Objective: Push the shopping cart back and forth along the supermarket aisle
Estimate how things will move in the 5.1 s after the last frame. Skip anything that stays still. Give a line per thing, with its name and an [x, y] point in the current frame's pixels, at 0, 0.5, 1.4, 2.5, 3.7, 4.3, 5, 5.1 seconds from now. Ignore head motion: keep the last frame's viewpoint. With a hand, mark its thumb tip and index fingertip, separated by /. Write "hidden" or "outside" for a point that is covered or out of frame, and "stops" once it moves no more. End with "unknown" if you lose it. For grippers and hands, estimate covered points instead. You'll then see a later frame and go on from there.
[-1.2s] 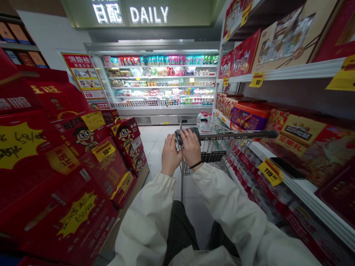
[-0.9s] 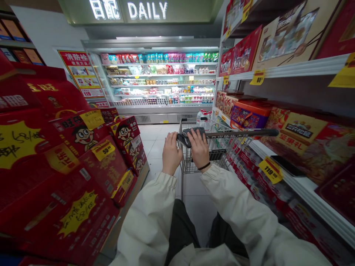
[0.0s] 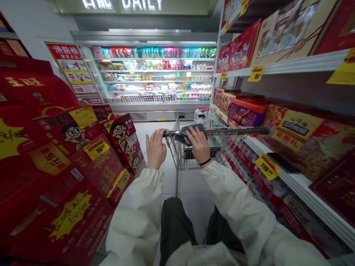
metal wire shopping cart: [199, 143] [194, 141] [199, 141] [200, 141] [190, 140] [182, 143] [182, 140] [182, 140]
dark gray cloth: [190, 134] [193, 132] [222, 131] [235, 126] [206, 133] [214, 132] [221, 133] [221, 133]
left hand: [162, 145]/[166, 130] [178, 142]/[182, 127] [179, 141]/[184, 126] [171, 140]/[173, 129] [195, 148]/[197, 132] [204, 152]/[207, 128] [182, 148]/[185, 135] [182, 150]/[185, 136]
right hand: [196, 142]/[185, 132] [194, 140]/[187, 130] [226, 138]/[219, 130] [238, 134]/[236, 120] [214, 142]/[207, 125] [222, 143]/[215, 126] [228, 144]/[220, 127] [229, 143]/[220, 127]

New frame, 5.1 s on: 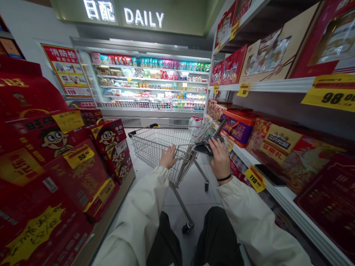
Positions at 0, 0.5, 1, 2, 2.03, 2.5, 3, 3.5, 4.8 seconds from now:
metal wire shopping cart: [172, 150] [172, 150] [170, 154] [168, 160] stops
dark gray cloth: [210, 145] [214, 144] [228, 144] [234, 153] [236, 153] [241, 154] [238, 151] [227, 155] [229, 159]
left hand: [172, 160]/[176, 146] [176, 160]/[179, 147] [185, 165]/[188, 151] [197, 176]/[200, 162] [197, 176]/[200, 162] [197, 176]/[200, 162] [196, 178]/[199, 161] [198, 178]/[200, 161] [196, 176]/[200, 160]
right hand: [217, 155]/[208, 139] [216, 152]/[207, 139] [231, 154]/[226, 139] [240, 165]/[235, 150] [242, 165]/[239, 149] [246, 167]/[244, 151] [241, 165]/[239, 147] [233, 166]/[225, 151] [235, 170]/[226, 157]

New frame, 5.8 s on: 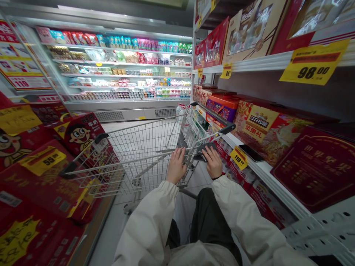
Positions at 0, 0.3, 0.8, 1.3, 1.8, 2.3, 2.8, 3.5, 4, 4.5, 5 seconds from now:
dark gray cloth: [206, 151] [205, 143] [201, 151] [202, 146] [201, 150] [201, 152] [202, 154] [198, 148] [199, 148] [199, 149] [197, 155]
left hand: [182, 165]/[185, 148] [183, 165]/[185, 148] [186, 161]/[188, 145] [186, 161]/[188, 145] [186, 161]/[188, 145] [187, 160]/[188, 144] [177, 162]/[178, 147] [176, 163]/[176, 147] [176, 164]/[176, 149] stops
right hand: [211, 159]/[201, 149] [207, 149]/[203, 139] [207, 157]/[198, 148] [208, 152]/[200, 142] [208, 157]/[199, 148] [208, 158]/[199, 150] [209, 160]/[200, 151] [205, 154]/[197, 145] [204, 157]/[197, 147] [205, 157]/[198, 147] [202, 162]/[196, 153]

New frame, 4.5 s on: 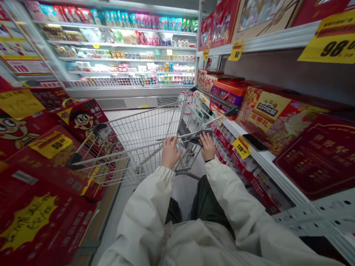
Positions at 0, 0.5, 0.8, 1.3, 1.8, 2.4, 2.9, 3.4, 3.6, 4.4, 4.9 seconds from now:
dark gray cloth: [200, 137] [198, 144] [193, 155] [195, 149] [196, 149] [192, 157] [196, 152] [185, 147] [184, 152] stops
left hand: [177, 150]/[178, 136] [177, 151]/[178, 138] [178, 152]/[178, 138] [176, 153]/[178, 138] [177, 153]/[180, 137] [177, 153]/[179, 138] [177, 154]/[179, 138] [160, 158]/[159, 142] [162, 158]/[161, 142] [165, 157]/[164, 140] [164, 155]/[164, 140]
right hand: [206, 146]/[199, 136] [203, 150]/[197, 141] [199, 161]/[191, 153] [201, 155]/[193, 146] [202, 156]/[195, 146] [199, 162]/[190, 154] [200, 158]/[193, 149] [191, 154]/[184, 145] [189, 158]/[181, 150] stops

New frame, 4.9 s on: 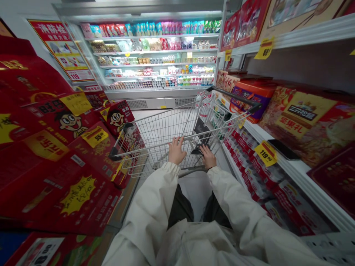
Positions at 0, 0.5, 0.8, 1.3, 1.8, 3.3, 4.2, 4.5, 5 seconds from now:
dark gray cloth: [200, 149] [196, 155] [197, 149] [195, 152] [197, 157] [200, 155] [204, 153] [202, 152] [198, 152]
left hand: [183, 152]/[183, 138] [175, 154]/[175, 140] [176, 156]/[175, 142] [177, 160]/[178, 144] [181, 161]/[182, 144] [200, 145]/[199, 142] [185, 144]/[185, 137] [174, 150]/[174, 145] [174, 152]/[174, 145]
right hand: [206, 156]/[200, 147] [203, 160]/[196, 153] [203, 155]/[196, 147] [203, 159]/[195, 149] [205, 162]/[197, 155] [206, 162]/[200, 154] [208, 159]/[203, 151] [205, 156]/[201, 149] [201, 157]/[198, 150]

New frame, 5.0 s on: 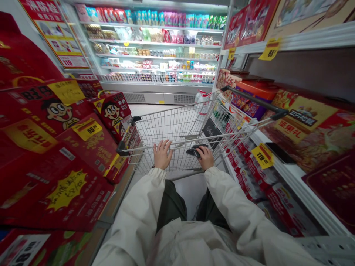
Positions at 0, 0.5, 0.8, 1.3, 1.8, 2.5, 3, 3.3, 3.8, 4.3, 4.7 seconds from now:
dark gray cloth: [196, 151] [194, 151] [192, 157] [190, 156] [187, 157] [183, 160] [180, 161] [177, 155] [175, 156] [175, 155] [175, 160]
left hand: [172, 150]/[172, 143] [172, 153]/[172, 143] [172, 154]/[173, 142] [173, 154]/[173, 143] [165, 156]/[166, 144] [163, 156]/[165, 144] [156, 160]/[156, 146] [157, 160]/[157, 146] [160, 160]/[160, 147] [157, 162]/[157, 148] [156, 164]/[156, 149]
right hand: [199, 156]/[196, 149] [199, 157]/[193, 150] [200, 161]/[192, 154] [195, 159]/[188, 154] [191, 159]/[184, 153] [189, 162]/[179, 157] [183, 162]/[176, 158] [182, 158]/[174, 154] [181, 160]/[173, 155] [182, 160]/[174, 155] [181, 164]/[172, 159]

